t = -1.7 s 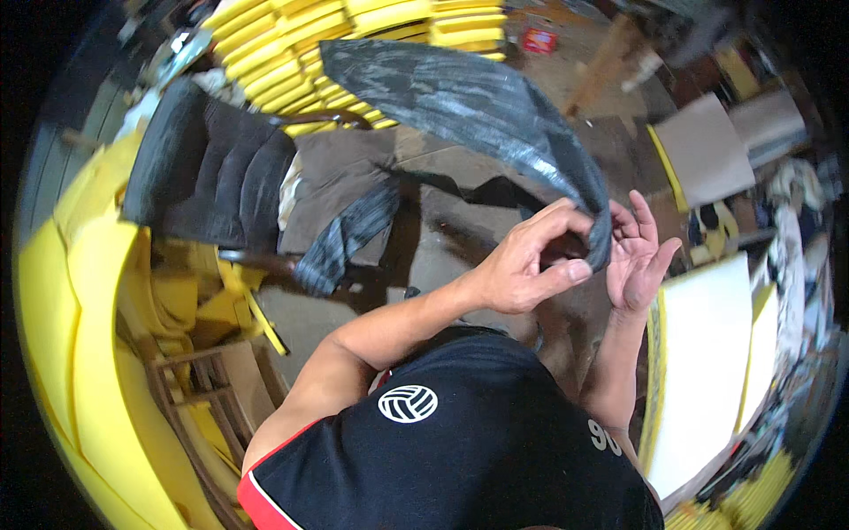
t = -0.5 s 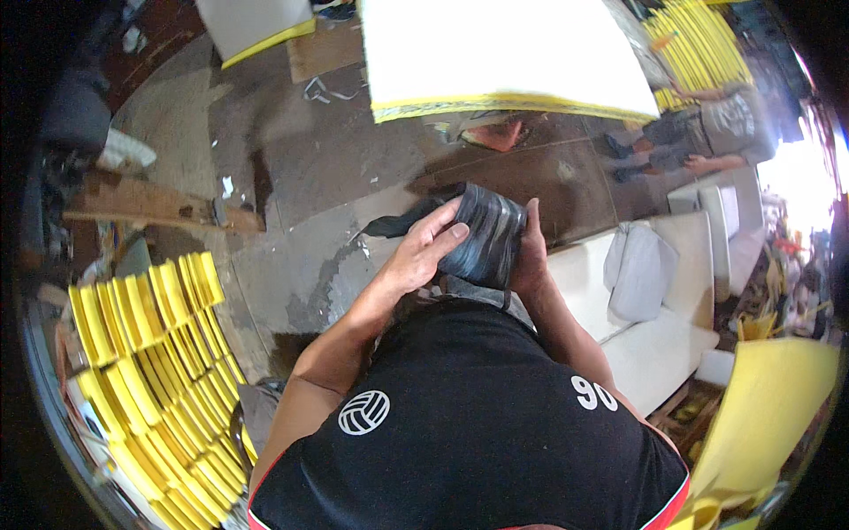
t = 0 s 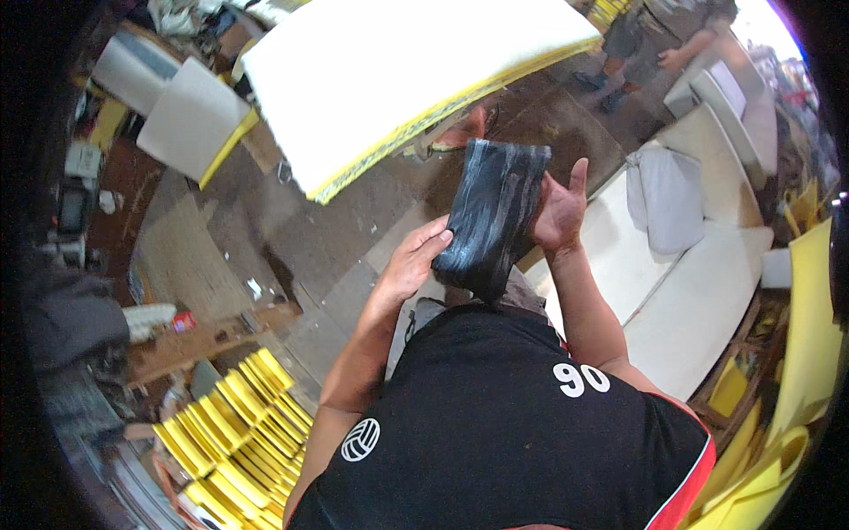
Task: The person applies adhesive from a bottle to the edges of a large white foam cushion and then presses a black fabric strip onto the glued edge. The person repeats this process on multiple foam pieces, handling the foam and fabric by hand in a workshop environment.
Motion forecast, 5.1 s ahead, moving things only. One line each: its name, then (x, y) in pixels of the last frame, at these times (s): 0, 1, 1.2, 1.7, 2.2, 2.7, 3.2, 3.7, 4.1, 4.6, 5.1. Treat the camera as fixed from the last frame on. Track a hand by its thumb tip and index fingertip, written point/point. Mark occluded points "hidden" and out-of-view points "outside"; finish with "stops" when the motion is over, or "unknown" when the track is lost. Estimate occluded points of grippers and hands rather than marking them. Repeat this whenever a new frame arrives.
black fabric strip: (491, 215) (655, 86) (655, 63) (638, 23) (633, 20) (612, 38) (579, 46) (574, 51) (571, 52) stops
left hand: (450, 232)/(466, 216) (555, 106)/(556, 101) (605, 75)/(600, 45) (630, 57)/(622, 15) (630, 43)/(626, 17) (608, 68)/(606, 48) (598, 87)/(587, 77) (603, 96)/(595, 93) stops
right hand: (590, 161)/(525, 151) (714, 88)/(697, 71) (696, 72)/(679, 59) (667, 31)/(650, 25) (650, 24)/(635, 20) (610, 16)/(607, 20) (564, 17)/(563, 20) (550, 20)/(542, 17) (548, 23)/(535, 16) (544, 25)/(533, 19) (541, 23)/(533, 29)

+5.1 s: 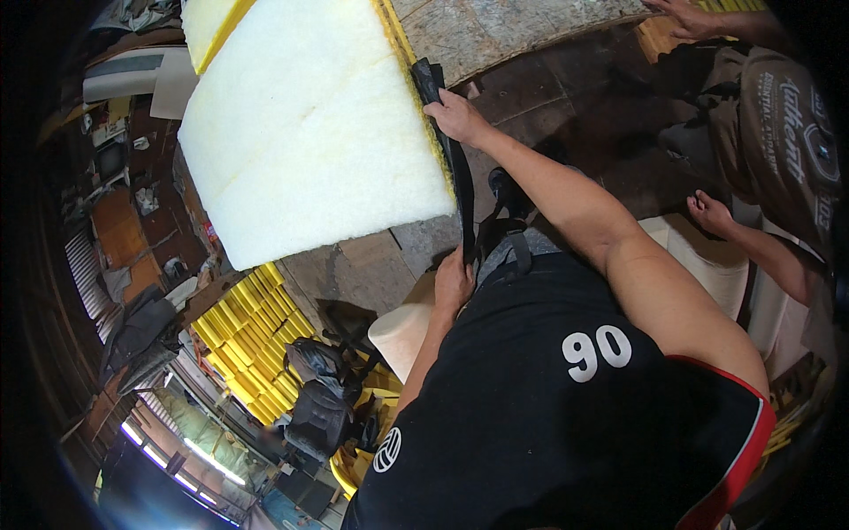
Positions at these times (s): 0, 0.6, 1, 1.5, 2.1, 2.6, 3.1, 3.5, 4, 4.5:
black fabric strip: (459, 166) (458, 164) (457, 164) (460, 162) (466, 175) (461, 172) (453, 159) (452, 154) (465, 148) (462, 148)
left hand: (467, 265)/(466, 242) (466, 266)/(465, 244) (465, 264)/(462, 243) (464, 237)/(461, 225) (471, 232)/(462, 227) (464, 222)/(458, 219) (460, 223)/(459, 216) (462, 226)/(459, 220) (466, 231)/(464, 230) (464, 222)/(463, 223)
right hand: (429, 105)/(434, 97) (413, 98)/(426, 81) (413, 92)/(422, 81) (441, 100)/(439, 105) (437, 139)/(444, 137) (436, 134)/(431, 133) (427, 94)/(415, 79) (410, 70)/(400, 55) (427, 63)/(425, 55) (415, 71)/(420, 65)

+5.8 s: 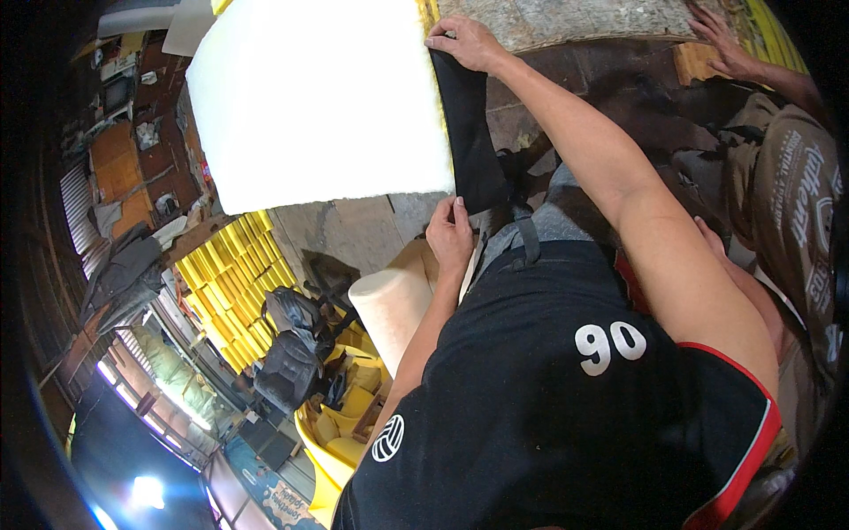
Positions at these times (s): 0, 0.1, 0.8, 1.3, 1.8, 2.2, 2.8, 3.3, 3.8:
black fabric strip: (467, 126) (467, 126) (464, 129) (465, 139) (462, 141) (462, 142) (463, 142) (462, 138) (467, 147)
left hand: (459, 200)/(457, 201) (459, 201)/(458, 202) (459, 203)/(457, 203) (459, 203)/(457, 199) (458, 203)/(454, 198) (456, 205)/(452, 199) (464, 210)/(454, 204) (466, 220)/(455, 221) (470, 230)/(459, 230)
right hand: (427, 41)/(434, 37) (426, 41)/(434, 36) (428, 47)/(436, 41) (430, 88)/(440, 74) (450, 116)/(451, 106) (441, 67)/(446, 56) (439, 61)/(441, 53) (455, 114)/(459, 107) (452, 106)/(458, 93)

